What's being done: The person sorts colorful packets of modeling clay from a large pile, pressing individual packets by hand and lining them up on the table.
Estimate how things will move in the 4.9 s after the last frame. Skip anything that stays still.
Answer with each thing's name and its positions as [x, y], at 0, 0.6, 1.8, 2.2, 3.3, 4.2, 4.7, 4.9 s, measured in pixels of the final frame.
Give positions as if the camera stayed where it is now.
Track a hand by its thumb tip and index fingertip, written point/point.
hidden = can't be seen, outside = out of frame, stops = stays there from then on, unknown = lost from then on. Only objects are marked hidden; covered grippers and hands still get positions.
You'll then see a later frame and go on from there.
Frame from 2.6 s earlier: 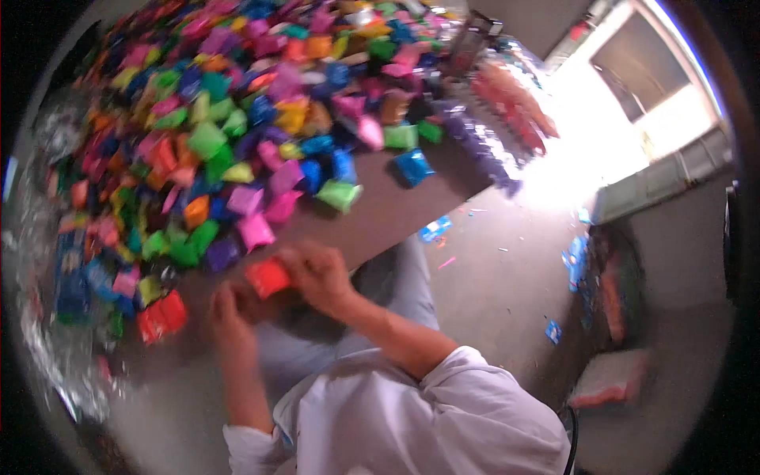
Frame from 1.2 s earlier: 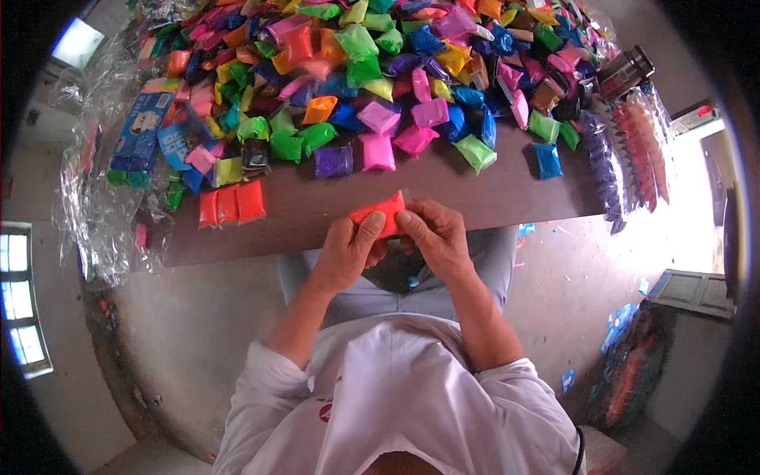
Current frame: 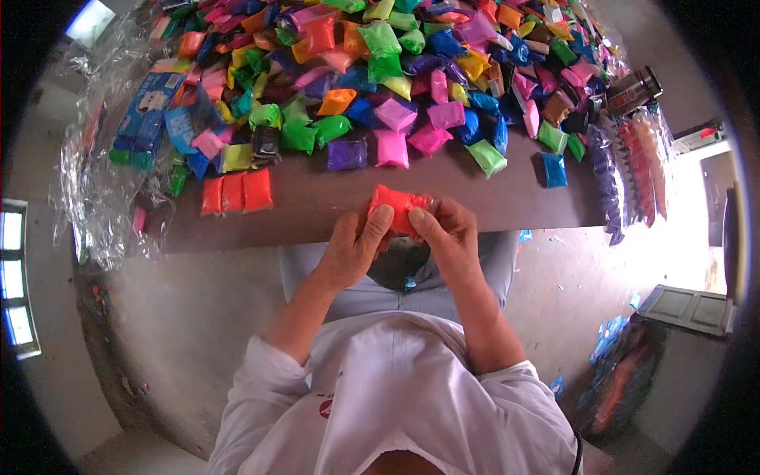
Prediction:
red clay packet: [399, 209] [386, 215] [376, 223] [360, 212] [244, 197] hidden hidden [248, 205]
left hand: [391, 208]/[400, 215] [382, 215]/[391, 221] [356, 197]/[361, 218] [306, 190]/[322, 215] [240, 220]/[261, 237] [232, 233]/[253, 250] [207, 247]/[226, 257] [216, 230]/[226, 231]
right hand: [416, 211]/[410, 211] [394, 225]/[397, 211] [386, 232]/[382, 211] [370, 232]/[361, 214] [254, 217]/[233, 199] [226, 232]/[201, 208] [197, 219]/[181, 202] [231, 216]/[214, 198]

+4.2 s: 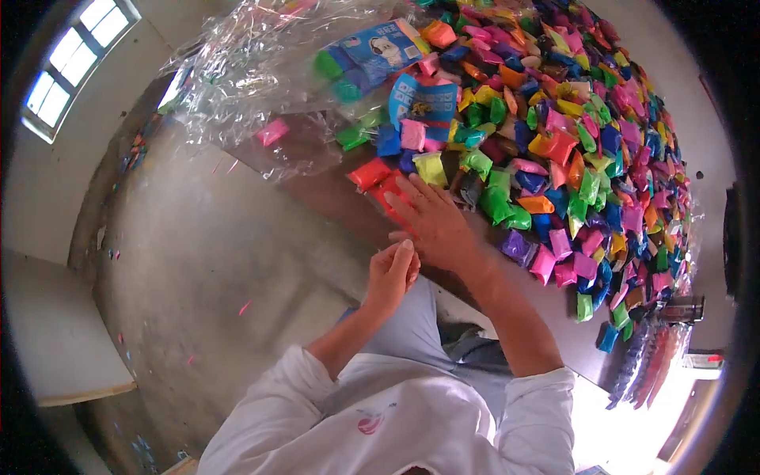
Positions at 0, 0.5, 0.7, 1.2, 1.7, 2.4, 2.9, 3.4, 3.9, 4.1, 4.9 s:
red clay packet: [560, 145] [560, 145] [560, 145] [560, 145] [557, 146] [541, 277] [541, 291] [538, 301] [537, 314] [546, 309] [535, 304]
left hand: [408, 242]/[413, 268] [382, 236]/[391, 258] [417, 235]/[416, 240] [524, 276]/[520, 273] [519, 267]/[507, 274] [553, 272]/[548, 283] [559, 304]/[550, 312] [559, 310]/[550, 315] [546, 296]/[541, 314] [548, 310]/[537, 322] [548, 315]/[538, 322]
right hand: [398, 233]/[393, 195] [375, 198]/[371, 170] [431, 233]/[432, 206] [573, 227]/[579, 214] [567, 160]/[584, 145] [565, 277]/[545, 277] [572, 300]/[557, 295] [561, 321]/[554, 304] [549, 328]/[559, 313] [567, 319]/[555, 312] [561, 319]/[549, 313]

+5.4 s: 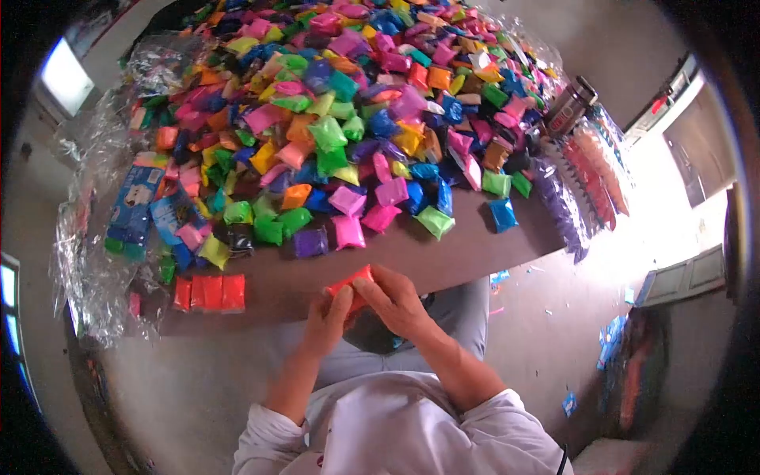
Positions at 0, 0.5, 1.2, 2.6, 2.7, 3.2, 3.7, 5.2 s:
red clay packet: [351, 285] [326, 283] [255, 285] stops
left hand: [347, 288]/[356, 293] [303, 287]/[323, 304] [250, 318]/[271, 346] [375, 193]/[368, 191] [375, 193]/[368, 192] [371, 193]/[368, 192] [373, 195]/[370, 193] [372, 199]/[365, 188]
right hand: [360, 282]/[354, 286] [321, 282]/[328, 259] [255, 292]/[247, 273] [494, 162]/[512, 158] [491, 150]/[510, 150] [481, 78]/[463, 72] [464, 67]/[449, 63] [486, 68]/[472, 71]

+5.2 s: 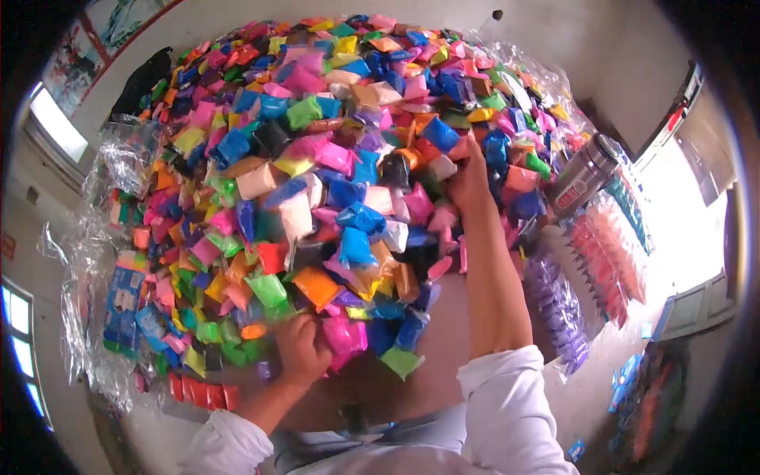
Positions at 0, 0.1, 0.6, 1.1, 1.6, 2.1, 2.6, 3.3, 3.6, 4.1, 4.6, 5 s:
red clay packet: hidden hidden hidden hidden [299, 167] [352, 222] [326, 387] [316, 402] [322, 407] [310, 412] [323, 417] [321, 418]
black clay packet: [354, 417] [354, 417] [354, 417] [354, 417] [354, 417] [354, 417] [354, 417] [354, 417] [354, 417] [375, 381] [383, 374] [383, 374]
light green clay packet: [401, 362] [401, 362] [401, 362] [401, 362] [401, 362] [401, 362] [401, 362] [401, 362] [401, 362] [407, 356] [426, 367] [426, 367]
left hand: [324, 337]/[317, 325] [322, 337]/[316, 325] [319, 333]/[321, 321] [318, 333]/[314, 327] [319, 331]/[315, 326] [315, 329]/[314, 326] [292, 389]/[318, 382] [294, 399]/[317, 396] [295, 401]/[319, 406] [285, 405]/[305, 416] [308, 418]/[319, 424] [313, 423]/[322, 417]
right hand: [473, 135]/[456, 139] [469, 130]/[446, 132] [389, 50]/[359, 58] [256, 150]/[266, 109] [298, 183]/[296, 154] [371, 227]/[357, 212] [344, 391]/[334, 378] [320, 404]/[323, 388] [347, 399]/[334, 393] [373, 397]/[377, 382] [329, 418]/[328, 407] [329, 414]/[323, 410]

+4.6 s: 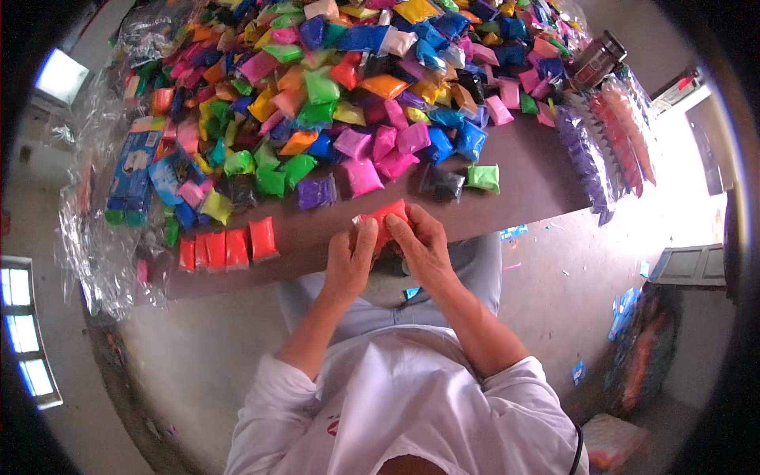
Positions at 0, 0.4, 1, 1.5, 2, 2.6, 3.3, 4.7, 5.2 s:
red clay packet: [384, 222] [382, 224] [387, 229] [385, 231] [379, 233] [381, 221] [381, 227] [376, 222] [295, 233]
left hand: [368, 220]/[376, 238] [375, 226]/[379, 230] [368, 219]/[375, 232] [368, 216]/[375, 230] [354, 211]/[369, 239] [362, 226]/[374, 242] [371, 226]/[377, 242] [358, 234]/[364, 240] [313, 287]/[323, 312]
right hand: [394, 219]/[387, 213] [393, 214]/[382, 217] [407, 207]/[391, 215] [404, 210]/[397, 206] [387, 240]/[382, 212] [391, 215]/[381, 222] [392, 210]/[382, 218] [366, 223]/[375, 200] [289, 239]/[285, 215]

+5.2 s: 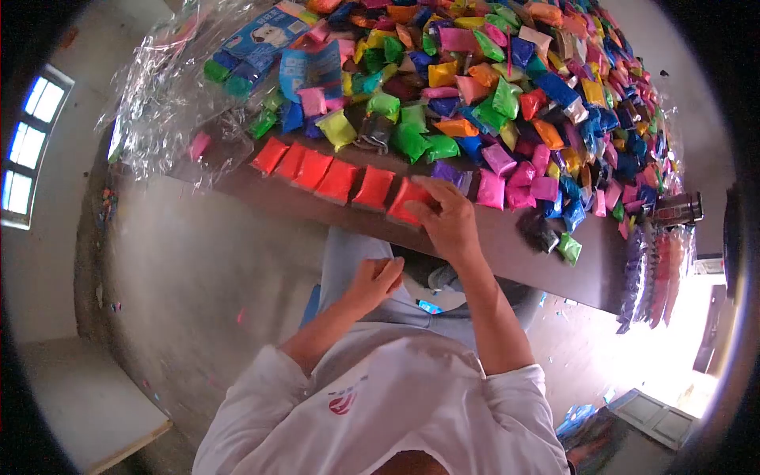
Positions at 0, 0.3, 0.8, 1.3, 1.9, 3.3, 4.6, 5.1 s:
red clay packet: [532, 103] [532, 103] [532, 103] [532, 103] [532, 103] [533, 115] [494, 230] [498, 240]
left hand: [401, 260]/[392, 287] [394, 262]/[391, 288] [408, 266]/[397, 287] [485, 274]/[465, 284] [516, 223]/[497, 232] [467, 193]/[475, 217] [488, 223]/[485, 237] [496, 242]/[487, 250]
right hand: [415, 206]/[421, 182] [421, 216]/[431, 194] [429, 233]/[435, 219] [556, 262]/[575, 252] [540, 187]/[549, 163] [533, 131]/[539, 113] [499, 240]/[496, 225] [513, 238]/[506, 227]

